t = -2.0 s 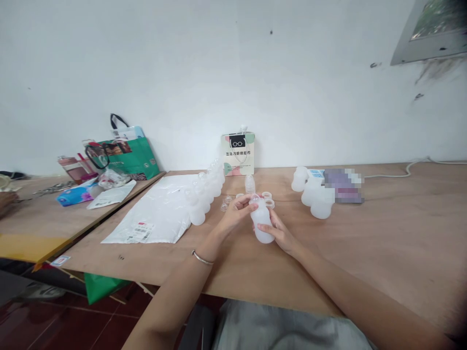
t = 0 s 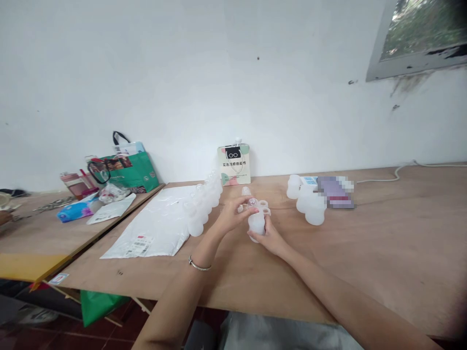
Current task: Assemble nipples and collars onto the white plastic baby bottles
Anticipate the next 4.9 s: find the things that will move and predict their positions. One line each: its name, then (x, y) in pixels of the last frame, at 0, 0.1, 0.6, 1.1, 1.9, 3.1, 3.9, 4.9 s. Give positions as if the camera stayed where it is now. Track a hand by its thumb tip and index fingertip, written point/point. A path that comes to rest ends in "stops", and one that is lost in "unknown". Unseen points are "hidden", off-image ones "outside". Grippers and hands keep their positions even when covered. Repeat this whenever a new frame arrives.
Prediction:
white plastic baby bottle: (257, 223) (257, 225) (256, 228) (244, 201) (231, 188) stops
bottle collar with nipple: (255, 210) (255, 211) (254, 213) (236, 187) (229, 177) stops
white collar ring: (267, 211) (267, 211) (267, 211) (267, 211) (267, 211) (261, 225) (257, 220) (255, 218)
clear silicone nipple: hidden hidden hidden hidden (249, 209) (248, 210) (252, 219) (254, 218)
clear dome bottle cap: (252, 203) (254, 205) (253, 208) (232, 180) (228, 171) stops
left hand: (258, 210)/(258, 200) (260, 213)/(260, 201) (260, 214)/(258, 202) (242, 192)/(235, 173) (238, 182)/(225, 171) (249, 213)/(253, 210) (257, 227)/(258, 224) (263, 225)/(259, 213)
right hand: (250, 232)/(256, 215) (250, 231)/(256, 213) (250, 232)/(255, 214) (248, 234)/(257, 218) (250, 231)/(253, 225) (264, 219)/(255, 219) (260, 216)/(255, 214) (257, 227)/(259, 222)

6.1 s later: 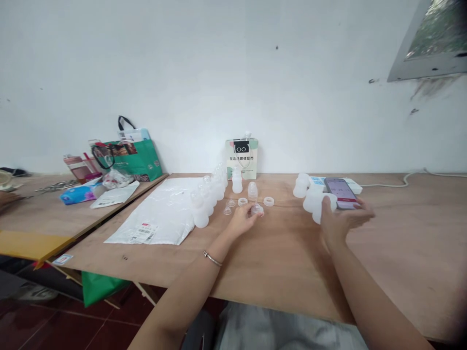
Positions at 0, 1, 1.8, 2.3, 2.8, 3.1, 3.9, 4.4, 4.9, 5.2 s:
white plastic baby bottle: hidden (269, 211) (268, 214) (270, 212) (272, 212) (275, 209) (273, 222) (267, 226) (269, 214) (268, 212)
white collar ring: (257, 210) (257, 201) (257, 206) (259, 200) (261, 202) (266, 196) (264, 206) (264, 206) (270, 202) (270, 202)
clear silicone nipple: (257, 208) (252, 199) (253, 203) (253, 197) (255, 199) (261, 191) (260, 201) (261, 200) (268, 198) (268, 197)
left hand: (261, 213)/(260, 210) (256, 202)/(256, 198) (256, 202)/(255, 207) (255, 203)/(257, 196) (259, 204)/(257, 200) (256, 202)/(252, 194) (261, 203)/(263, 205) (264, 207)/(266, 203) (253, 197)/(256, 196) (253, 187)/(253, 179)

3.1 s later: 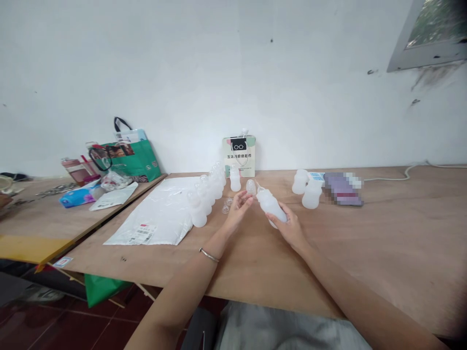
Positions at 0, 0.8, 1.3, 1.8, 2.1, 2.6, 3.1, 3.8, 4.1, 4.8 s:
white plastic baby bottle: (272, 207) (270, 220) (264, 224) (267, 212) (267, 210) (267, 210) (267, 210) (267, 213) (278, 187) (264, 178)
white collar ring: (262, 194) (260, 205) (259, 205) (267, 200) (267, 199) (268, 198) (268, 199) (268, 199) (285, 177) (264, 169)
clear silicone nipple: (258, 189) (257, 199) (258, 198) (266, 196) (266, 195) (266, 195) (266, 195) hidden hidden hidden
clear dome bottle cap: hidden hidden hidden (251, 184) (250, 182) (248, 173) (267, 191) (267, 195) (289, 173) (264, 165)
left hand: (253, 201)/(250, 192) (258, 201)/(260, 204) (261, 205)/(264, 201) (251, 196)/(253, 195) (251, 185)/(250, 177) (252, 175)/(250, 170) (269, 195)/(270, 184) (269, 201)/(269, 188) (243, 188)/(240, 177) (230, 188)/(234, 188)
right hand: (266, 214)/(269, 203) (271, 212)/(259, 219) (260, 225)/(257, 219) (259, 218)/(265, 207) (258, 219)/(264, 209) (258, 219)/(263, 210) (257, 219)/(263, 208) (261, 219)/(263, 212) (271, 192)/(277, 188) (262, 184)/(270, 178)

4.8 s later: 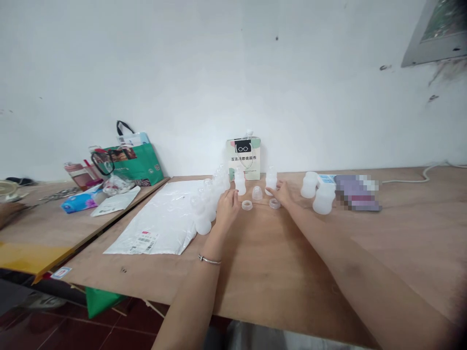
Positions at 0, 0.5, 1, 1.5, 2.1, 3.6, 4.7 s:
white plastic baby bottle: (324, 199) (324, 199) (324, 199) (324, 199) (324, 199) (324, 199) (318, 191)
white collar ring: (274, 203) (274, 207) (269, 227) (275, 221) (276, 216) (279, 220) (263, 213)
clear silicone nipple: (231, 215) (231, 214) (231, 213) (270, 210) (271, 214) (278, 218) (262, 209)
left hand: (236, 193)/(240, 192) (242, 211)/(240, 210) (232, 214)/(236, 210) (272, 211)/(273, 207) (278, 224)/(275, 220) (284, 224)/(281, 212) (267, 217)/(266, 207)
right hand: (269, 188)/(277, 181) (271, 210)/(269, 205) (269, 227)/(267, 223) (278, 217)/(271, 213) (277, 216)/(273, 212) (275, 222)/(274, 217) (308, 202)/(322, 194)

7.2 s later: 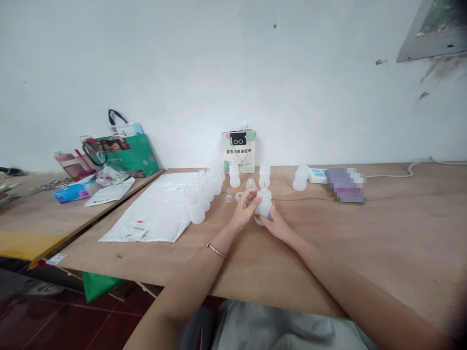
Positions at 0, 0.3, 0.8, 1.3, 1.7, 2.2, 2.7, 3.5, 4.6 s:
white plastic baby bottle: (263, 207) (263, 210) (267, 207) (265, 212) (266, 212) (265, 212) (265, 209) (266, 210) (264, 217)
left hand: (262, 198)/(261, 192) (257, 193)/(255, 189) (260, 195)/(259, 192) (254, 191)/(252, 195) (258, 193)/(251, 194) (257, 194)/(255, 192) (264, 200)/(264, 188) (253, 193)/(249, 185) (258, 193)/(266, 195)
right hand: (257, 214)/(262, 200) (258, 212)/(259, 201) (261, 212)/(267, 206) (260, 210)/(263, 207) (258, 212)/(267, 208) (261, 210)/(262, 204) (260, 211)/(264, 202) (260, 213)/(264, 202) (264, 211)/(255, 208)

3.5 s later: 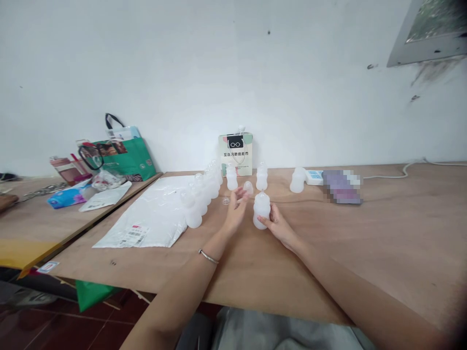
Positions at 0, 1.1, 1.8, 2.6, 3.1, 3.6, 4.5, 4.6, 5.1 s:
clear dome bottle cap: (248, 187) (248, 187) (248, 187) (248, 187) (248, 187) (248, 185) (262, 190) (263, 191) (263, 195)
left hand: (250, 196)/(245, 188) (254, 196)/(263, 198) (257, 199)/(255, 195) (260, 205)/(265, 199) (235, 187)/(240, 185) (254, 186)/(248, 175) (265, 201)/(265, 185) (266, 204)/(267, 186) (267, 205)/(268, 189)
right hand: (257, 216)/(261, 205) (261, 214)/(252, 212) (259, 214)/(261, 201) (262, 220)/(255, 213) (257, 218)/(263, 206) (259, 221)/(261, 205) stops

